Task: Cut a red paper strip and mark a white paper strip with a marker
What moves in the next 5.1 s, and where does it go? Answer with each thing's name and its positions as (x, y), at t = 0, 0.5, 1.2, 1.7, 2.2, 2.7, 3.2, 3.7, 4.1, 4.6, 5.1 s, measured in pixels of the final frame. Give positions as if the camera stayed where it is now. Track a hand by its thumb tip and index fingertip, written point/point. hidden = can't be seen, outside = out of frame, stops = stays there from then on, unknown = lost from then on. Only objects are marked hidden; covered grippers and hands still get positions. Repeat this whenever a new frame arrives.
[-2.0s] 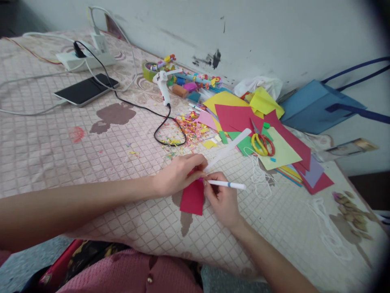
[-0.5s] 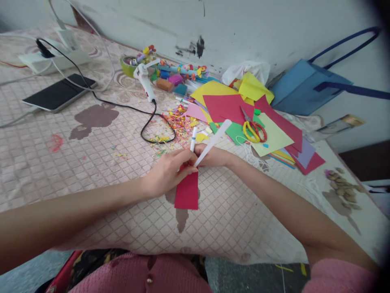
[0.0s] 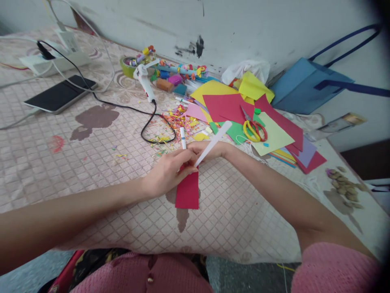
white paper strip: (213, 143) (211, 142) (215, 138) (216, 137) (216, 137) (215, 137) (216, 138) (216, 139) (214, 139) (214, 139) (158, 96)
white marker with pink tip: (183, 140) (194, 159) (211, 190) (204, 195) (208, 193) (216, 182) (219, 169) (218, 166) (213, 152) (206, 146) (245, 159)
left hand: (194, 167)/(194, 167) (193, 166)/(193, 167) (194, 165)/(194, 165) (192, 165)/(195, 165) (193, 165)/(195, 165) (193, 165)/(194, 166) (196, 166)/(195, 166) (195, 166)/(194, 166) (196, 167)/(195, 166) (194, 166)/(195, 165) (177, 146)/(170, 145)
right hand: (188, 168)/(194, 167) (200, 153)/(200, 155) (196, 183)/(192, 181) (194, 185)/(188, 182) (195, 185)/(190, 184) (199, 180)/(196, 180) (199, 174)/(199, 174) (199, 170)/(199, 172) (196, 164)/(198, 166) (191, 163)/(195, 163) (226, 152)/(222, 149)

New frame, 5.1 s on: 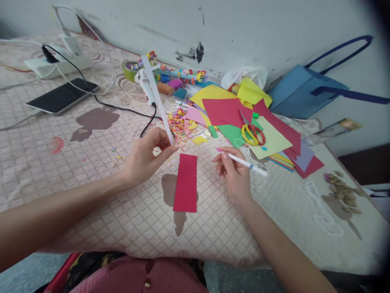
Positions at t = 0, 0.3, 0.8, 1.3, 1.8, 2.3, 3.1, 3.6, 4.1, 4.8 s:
white paper strip: (158, 100) (156, 99) (151, 97) (169, 105) (192, 127) (196, 133) (205, 143) (211, 149) (208, 150) (200, 143)
white marker with pink tip: (243, 162) (230, 188) (204, 190) (221, 154) (218, 203) (214, 221) stops
left hand: (176, 148)/(169, 148) (172, 144)/(166, 145) (166, 141)/(159, 141) (180, 144)/(174, 144) (186, 162)/(184, 161) (188, 166)/(185, 166) (189, 171)/(188, 170) (190, 173)/(188, 173) (189, 173)/(187, 174) (187, 170)/(188, 169)
right hand: (224, 155)/(220, 152) (213, 178)/(211, 168) (192, 198)/(192, 171) (211, 147)/(205, 141) (209, 194)/(196, 182) (210, 211)/(193, 197) (208, 211)/(192, 199) stops

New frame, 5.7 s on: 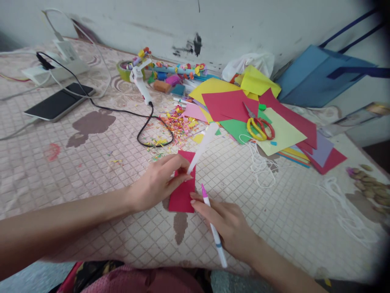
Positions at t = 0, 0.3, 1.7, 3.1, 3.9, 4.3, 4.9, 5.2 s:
white paper strip: (202, 147) (200, 153) (192, 151) (196, 153) (206, 149) (209, 148) stops
white marker with pink tip: (213, 227) (240, 199) (220, 158) (217, 160) (210, 160) (208, 158) (198, 150) (204, 158)
right hand: (209, 217)/(192, 205) (221, 183)/(210, 172) (201, 158)/(201, 160) (200, 170)/(199, 171) (194, 174)/(193, 175) (192, 173)/(191, 172) (186, 173)/(186, 171) (190, 174)/(190, 174)

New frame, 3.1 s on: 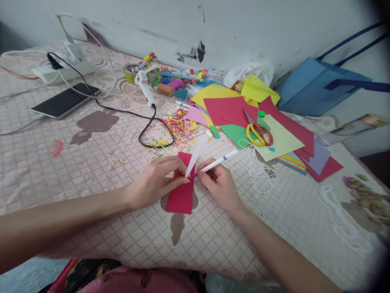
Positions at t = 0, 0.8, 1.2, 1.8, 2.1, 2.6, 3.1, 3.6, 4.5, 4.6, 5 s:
white paper strip: (196, 155) (206, 152) (209, 150) (211, 151) (211, 150) (209, 148) stops
white marker with pink tip: (216, 163) (209, 163) (207, 161) (198, 153) (203, 161) (213, 174) (211, 186) (204, 204) (213, 188) (215, 181) (212, 168)
right hand: (198, 172)/(198, 173) (192, 176)/(191, 177) (191, 174)/(190, 174) (185, 175)/(185, 173) (189, 175)/(189, 176) (193, 182)/(193, 183) (193, 188)/(190, 189) (189, 194)/(184, 192) (193, 188)/(192, 190) (194, 185)/(193, 187) (193, 177)/(193, 180)

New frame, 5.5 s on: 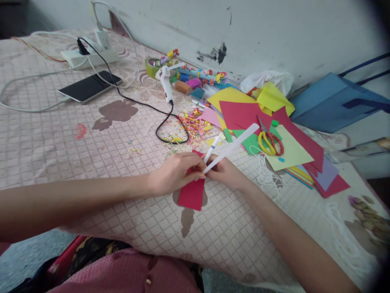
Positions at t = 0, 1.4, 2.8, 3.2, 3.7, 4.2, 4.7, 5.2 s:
white paper strip: (231, 147) (233, 149) (228, 146) (228, 146) (228, 145) (224, 145) stops
white marker with pink tip: (211, 151) (195, 144) (222, 164) (224, 172) (224, 175) (239, 170) (227, 186) (220, 194)
right hand: (201, 172)/(199, 170) (198, 174)/(197, 173) (204, 176)/(203, 178) (205, 179)/(203, 180) (205, 182)/(204, 181) (216, 169)/(218, 168) (205, 185)/(204, 186) (202, 187)/(200, 189)

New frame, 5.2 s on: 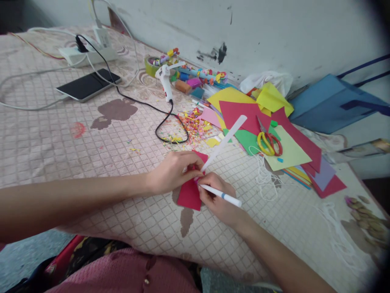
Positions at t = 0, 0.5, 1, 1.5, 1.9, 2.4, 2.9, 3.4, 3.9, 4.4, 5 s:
white paper strip: (224, 142) (223, 143) (214, 140) (188, 112) (178, 104) (180, 106) (180, 106) (180, 106) (180, 107) (198, 136) (213, 151)
white marker with pink tip: (219, 194) (226, 183) (233, 176) (244, 172) (231, 179) (217, 168) (215, 172) (212, 176) (217, 185) (223, 180) (222, 180)
left hand: (202, 172)/(199, 172) (202, 173)/(199, 173) (202, 171)/(198, 172) (191, 154)/(188, 154) (189, 149)/(185, 150) (189, 149)/(185, 149) (189, 149)/(183, 150) (190, 149)/(185, 150) (188, 150)/(184, 150) (196, 169)/(191, 171) (198, 180)/(197, 181)
right hand: (201, 187)/(200, 189) (206, 183)/(206, 184) (213, 172)/(210, 170) (221, 166)/(221, 165) (221, 167)/(214, 164) (211, 169)/(206, 157) (208, 171)/(203, 162) (207, 174)/(200, 168) (209, 178)/(200, 178) (215, 174)/(209, 168) (215, 172)/(208, 169)

